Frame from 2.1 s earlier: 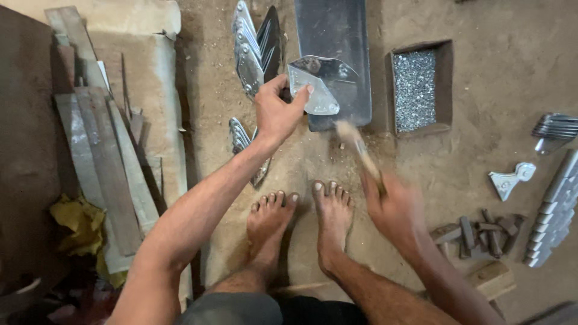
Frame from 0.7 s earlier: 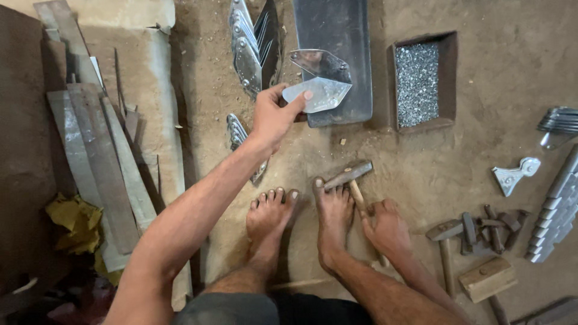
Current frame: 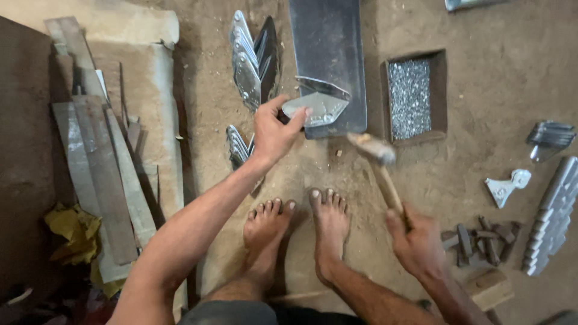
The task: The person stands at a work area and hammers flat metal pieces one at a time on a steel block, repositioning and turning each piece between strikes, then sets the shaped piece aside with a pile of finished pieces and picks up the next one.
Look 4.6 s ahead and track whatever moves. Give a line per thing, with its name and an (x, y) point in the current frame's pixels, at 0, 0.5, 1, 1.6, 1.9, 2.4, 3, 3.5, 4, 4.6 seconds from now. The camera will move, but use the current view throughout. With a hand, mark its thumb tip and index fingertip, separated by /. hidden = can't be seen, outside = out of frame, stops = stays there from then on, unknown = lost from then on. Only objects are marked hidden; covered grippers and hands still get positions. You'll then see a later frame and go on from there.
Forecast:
wooden-handled hammer: (387, 182) (387, 182) (372, 156) (393, 161) (356, 204) (358, 205) (356, 214) (356, 214) (356, 214) (354, 202)
folded shiny metal bracket: (320, 101) (320, 103) (320, 101) (317, 97) (316, 87) (281, 101) (257, 159) hidden hidden hidden
folded shiny metal bracket: hidden hidden hidden hidden hidden hidden hidden (254, 75) (290, 67) (337, 94)
left hand: (307, 110)/(299, 110) (307, 111)/(298, 110) (307, 109)/(299, 107) (305, 106)/(295, 110) (303, 107)/(294, 92) (256, 82)/(254, 99) (264, 128)/(254, 107) (261, 111)/(258, 61) (278, 88)/(277, 47) (321, 106)/(318, 90)
right hand: (387, 217)/(397, 224) (380, 197)/(387, 201) (380, 193)/(389, 201) (363, 185)/(370, 190) (370, 216)/(374, 220) (382, 208)/(380, 206) (380, 195)/(378, 188) (369, 172)/(371, 167) (335, 128)/(340, 113) (365, 221)/(369, 213)

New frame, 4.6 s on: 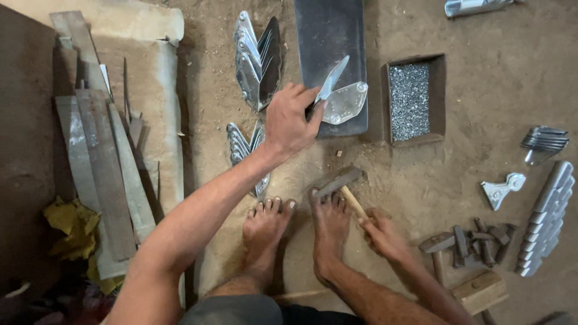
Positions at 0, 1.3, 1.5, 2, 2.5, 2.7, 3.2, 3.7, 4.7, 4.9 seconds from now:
wooden-handled hammer: (353, 202) (411, 168) (392, 157) (389, 187) (365, 200) (359, 214) (359, 214) (359, 214) (385, 170) (367, 151)
folded shiny metal bracket: (340, 95) (341, 95) (341, 96) (339, 93) (339, 93) (333, 93) (291, 86) (293, 85) (313, 100) (313, 100)
left hand: (323, 106)/(321, 90) (320, 97)/(325, 80) (320, 99)/(325, 84) (318, 98)/(321, 82) (315, 98)/(318, 82) (318, 100)/(297, 72) (289, 101)/(282, 95) (292, 87)/(290, 89) (306, 104)/(304, 101) (305, 103)/(302, 103)
right hand: (363, 221)/(368, 214) (386, 208)/(383, 206) (371, 187)/(372, 189) (380, 214)/(387, 220) (365, 219)/(373, 222) (377, 208)/(369, 208) (356, 180)/(359, 182) (321, 121)/(334, 110) (385, 201)/(391, 201) (375, 186)/(383, 189)

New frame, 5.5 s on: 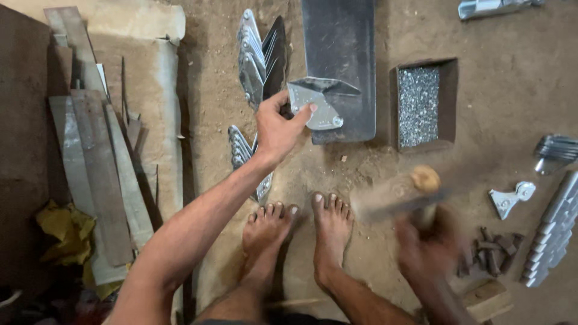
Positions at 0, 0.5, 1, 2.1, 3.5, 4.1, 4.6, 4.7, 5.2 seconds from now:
wooden-handled hammer: (424, 203) (367, 188) (360, 220) (360, 220) (379, 161) (384, 161) (420, 172) (439, 243) (379, 207)
folded shiny metal bracket: (320, 101) (321, 96) (331, 97) (317, 90) (323, 103) (323, 98) (322, 95) (322, 95) (323, 89)
left hand: (310, 107)/(308, 103) (311, 102)/(305, 90) (316, 112)/(303, 101) (303, 96)/(299, 104) (310, 107)/(305, 106) (310, 105)/(304, 104) (311, 101)/(303, 102) (312, 103)/(305, 105) (311, 98)/(303, 98)
right hand: (404, 210)/(414, 208) (367, 211)/(376, 213) (377, 202)/(380, 201) (329, 122)/(334, 114) (381, 192)/(389, 193) (383, 193)/(387, 198) (391, 191)/(402, 193) (421, 213)/(427, 208) (377, 223)/(387, 227)

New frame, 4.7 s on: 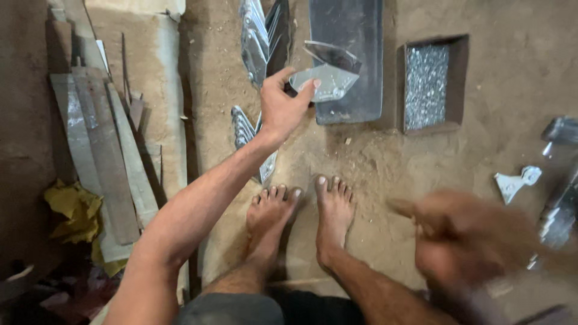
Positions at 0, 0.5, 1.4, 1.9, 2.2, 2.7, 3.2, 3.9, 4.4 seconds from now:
wooden-handled hammer: (443, 221) (383, 191) (360, 201) stops
folded shiny metal bracket: (327, 74) (328, 68) (320, 45) (267, 59) (266, 120) (255, 130) hidden hidden hidden
left hand: (316, 83)/(309, 85) (315, 78)/(307, 78) (301, 72)/(308, 59) (242, 48)/(244, 62) (255, 104)/(246, 107) (267, 77)/(250, 31) (263, 87)/(263, 10) (266, 53)/outside (262, 67)/(241, 13)
right hand: (426, 193)/(432, 188) (380, 206)/(390, 210) (359, 216)/(373, 214) stops

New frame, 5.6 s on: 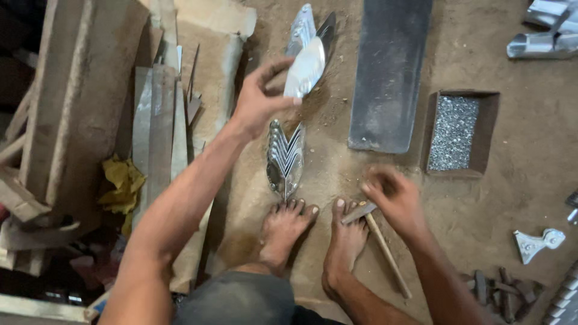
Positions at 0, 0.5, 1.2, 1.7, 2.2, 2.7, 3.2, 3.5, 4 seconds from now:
folded shiny metal bracket: (305, 70) (327, 135) (298, 123) (301, 119) (290, 103) (265, 68) (387, 83) stops
left hand: (298, 105)/(293, 61) (318, 166)/(319, 89) (304, 143)/(312, 86) (305, 141)/(314, 90) (299, 126)/(292, 77) (247, 52)/(273, 46) (365, 91)/(368, 71) (364, 95)/(361, 74) (367, 96)/(365, 78)
right hand: (365, 189)/(369, 174) (323, 171)/(322, 121) (303, 145)/(292, 112) (304, 146)/(300, 108) (309, 127)/(305, 114) (358, 131)/(365, 112) (377, 238)/(387, 228) (364, 150)/(369, 137) (378, 142)/(381, 131)

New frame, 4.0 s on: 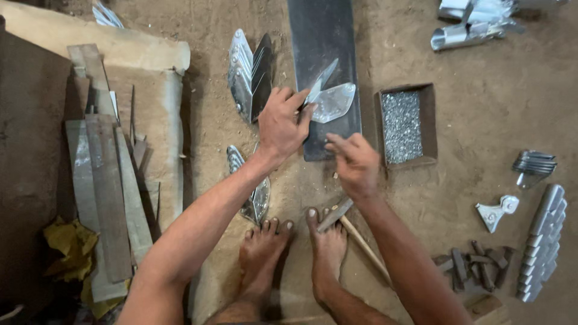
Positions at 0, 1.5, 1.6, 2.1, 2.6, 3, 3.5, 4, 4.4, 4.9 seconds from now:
wooden-handled hammer: (359, 240) (364, 172) (378, 190) (380, 206) (359, 218) (361, 238) (361, 238) (361, 238) (370, 229) (368, 177)
folded shiny metal bracket: (329, 97) (336, 122) (337, 123) (336, 122) (332, 124) (315, 128) (299, 116) (304, 119) (308, 123) (310, 122)
left hand: (314, 108)/(308, 91) (314, 133)/(320, 113) (315, 132)/(320, 113) (316, 125)/(319, 110) (314, 123)/(314, 105) (306, 134)/(302, 137) (290, 121)/(287, 123) (294, 124)/(294, 121) (299, 126)/(295, 128) (299, 126)/(293, 132)
right hand: (335, 149)/(334, 138) (370, 205)/(379, 209) (374, 209)/(382, 209) (373, 222)/(379, 216) (361, 232)/(368, 237) (379, 219)/(380, 212) (340, 166)/(344, 163) (356, 190)/(361, 184) (371, 247)/(379, 237) (368, 204)/(377, 207)

